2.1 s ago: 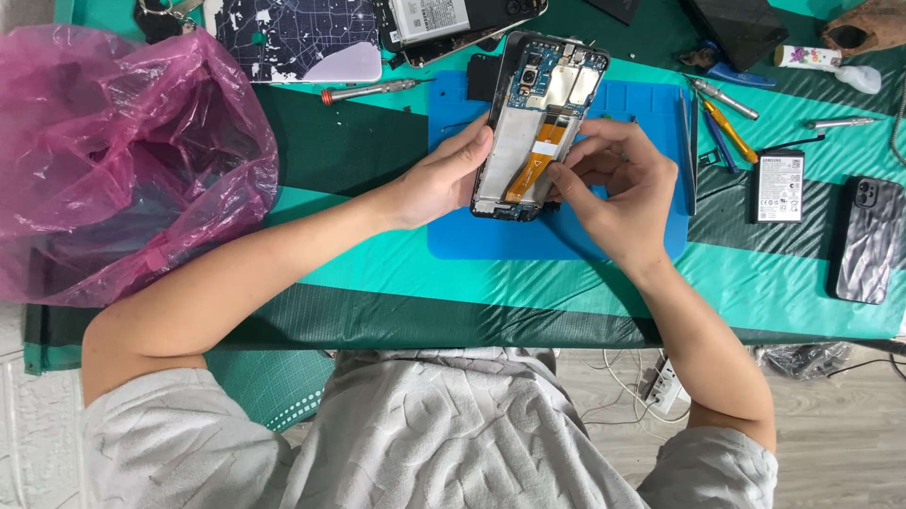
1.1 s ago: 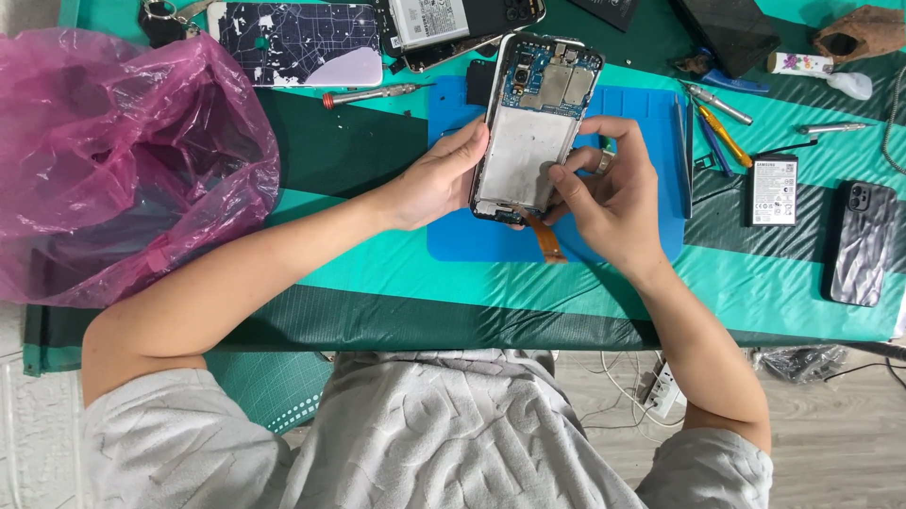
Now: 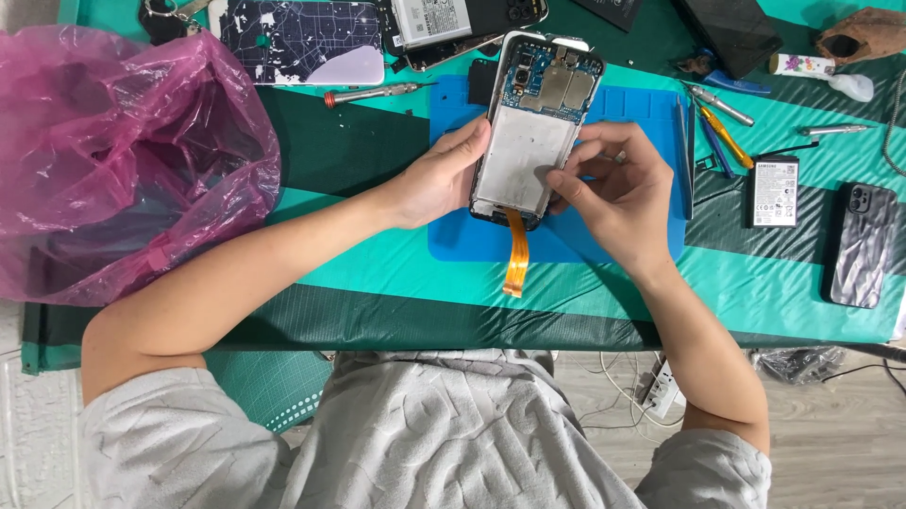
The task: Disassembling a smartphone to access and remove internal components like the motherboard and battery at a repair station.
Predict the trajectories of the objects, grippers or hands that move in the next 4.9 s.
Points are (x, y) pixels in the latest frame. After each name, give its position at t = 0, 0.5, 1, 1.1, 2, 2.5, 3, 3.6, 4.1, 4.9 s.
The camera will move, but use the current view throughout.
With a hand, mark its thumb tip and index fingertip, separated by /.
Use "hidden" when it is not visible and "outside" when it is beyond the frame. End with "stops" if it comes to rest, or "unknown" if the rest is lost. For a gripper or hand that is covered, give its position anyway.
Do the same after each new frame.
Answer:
phone midframe with blue motherboard: (535, 134) (537, 132) (536, 132) (536, 132) (537, 135) (536, 133) (536, 132) (532, 127) (513, 104) (505, 104)
left hand: (488, 126)/(524, 105) (489, 128)/(531, 116) (487, 127)/(541, 135) (487, 124)/(543, 133) (487, 121)/(545, 132) (485, 128)/(543, 141) (484, 130)/(541, 136) (508, 220)/(528, 117) (508, 184)/(494, 82) (514, 182)/(501, 99)
right hand: (549, 175)/(577, 136) (547, 173)/(574, 135) (550, 171)/(572, 132) (546, 173)/(572, 130) (552, 173)/(574, 136) (551, 172)/(575, 129) (548, 171)/(575, 125) (548, 172)/(577, 127) (535, 202)/(549, 159) (524, 196)/(532, 170)

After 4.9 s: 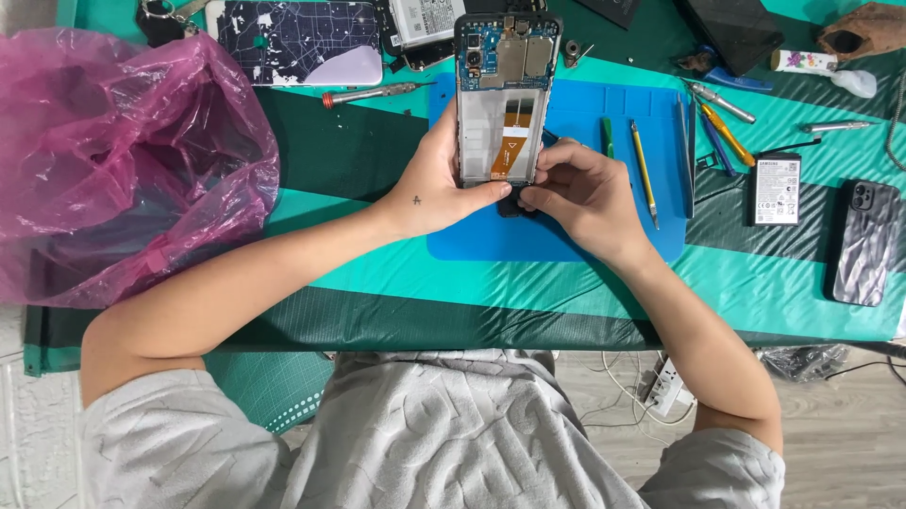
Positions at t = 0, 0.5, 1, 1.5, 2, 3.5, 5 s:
phone midframe with blue motherboard: (504, 103) (510, 125) (557, 114) (593, 105) (597, 118) (591, 118) (573, 141)
left hand: (513, 182)/(500, 98) (481, 207)/(515, 92) (509, 190)/(513, 84) (509, 141)/(496, 78) (500, 122)/(497, 60) (496, 111)/(495, 75) (523, 184)/(521, 55)
right hand: (524, 195)/(532, 169) (554, 171)/(566, 151) (592, 150)/(649, 70) (653, 124)/(632, 126) (633, 134)/(639, 110) (627, 134)/(638, 97) (686, 127)/(632, 92)

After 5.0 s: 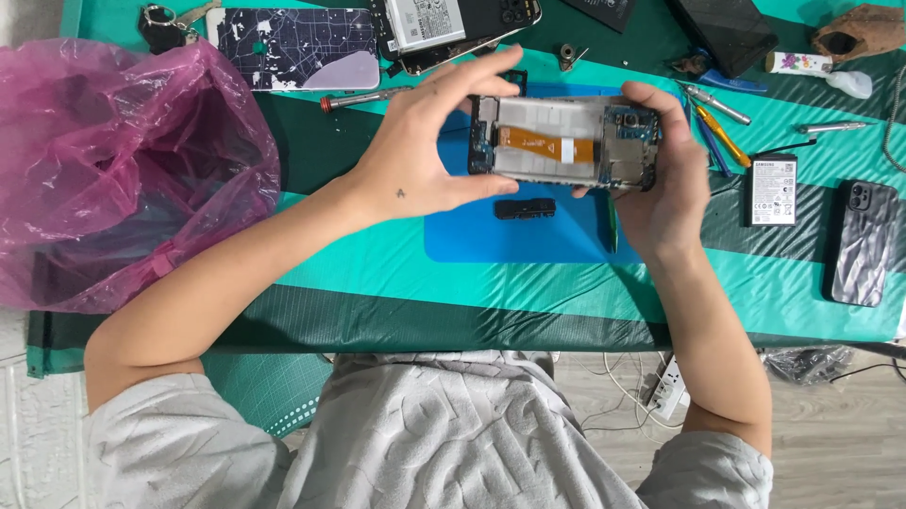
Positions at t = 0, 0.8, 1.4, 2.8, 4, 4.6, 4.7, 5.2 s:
phone midframe with blue motherboard: (565, 141) (570, 103) (563, 112) (560, 102) (579, 74) (558, 88) stops
phone display panel with orange flex cable: hidden (563, 142) (560, 144) (545, 141) (544, 121) (544, 132) stops
left hand: (516, 185)/(510, 57) (494, 132)/(488, 108) (499, 136)/(494, 62) (501, 135)/(482, 101) (468, 108)/(478, 113) (482, 113)/(480, 113) (480, 115)/(482, 118) (481, 116)/(469, 103)
right hand: (675, 126)/(624, 93) (628, 140)/(623, 104) (643, 133)/(612, 116) (642, 119)/(606, 112) (648, 120)/(610, 107) (639, 121)/(600, 118) (639, 120)/(601, 120) (644, 119)/(603, 113)

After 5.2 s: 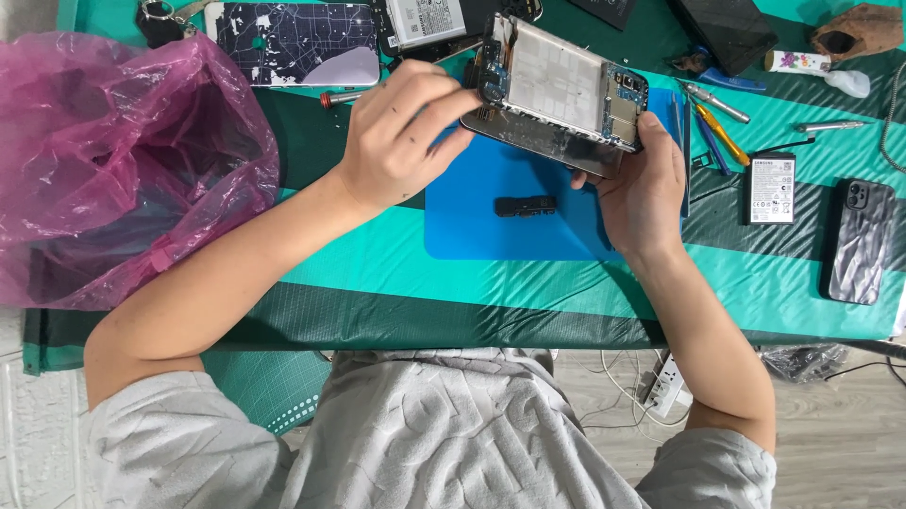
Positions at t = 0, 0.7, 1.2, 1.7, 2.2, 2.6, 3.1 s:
phone midframe with blue motherboard: (562, 85) (563, 89) (558, 96) (594, 81) (587, 87) (581, 99) (582, 92)
phone display panel with orange flex cable: (545, 131) (543, 134) (539, 129) (521, 88) (515, 84) stops
left hand: (482, 113)/(471, 100) (481, 121)/(459, 119) (454, 95)/(475, 50) (445, 83)/(449, 31) (439, 76)/(438, 27) (438, 77)/(439, 31) (456, 85)/(448, 39)
right hand: (645, 117)/(603, 111) (649, 119)/(617, 127) (649, 116)/(629, 136) (681, 102)/(652, 105) (675, 102)/(641, 109) (662, 102)/(639, 121) (664, 102)/(649, 103)

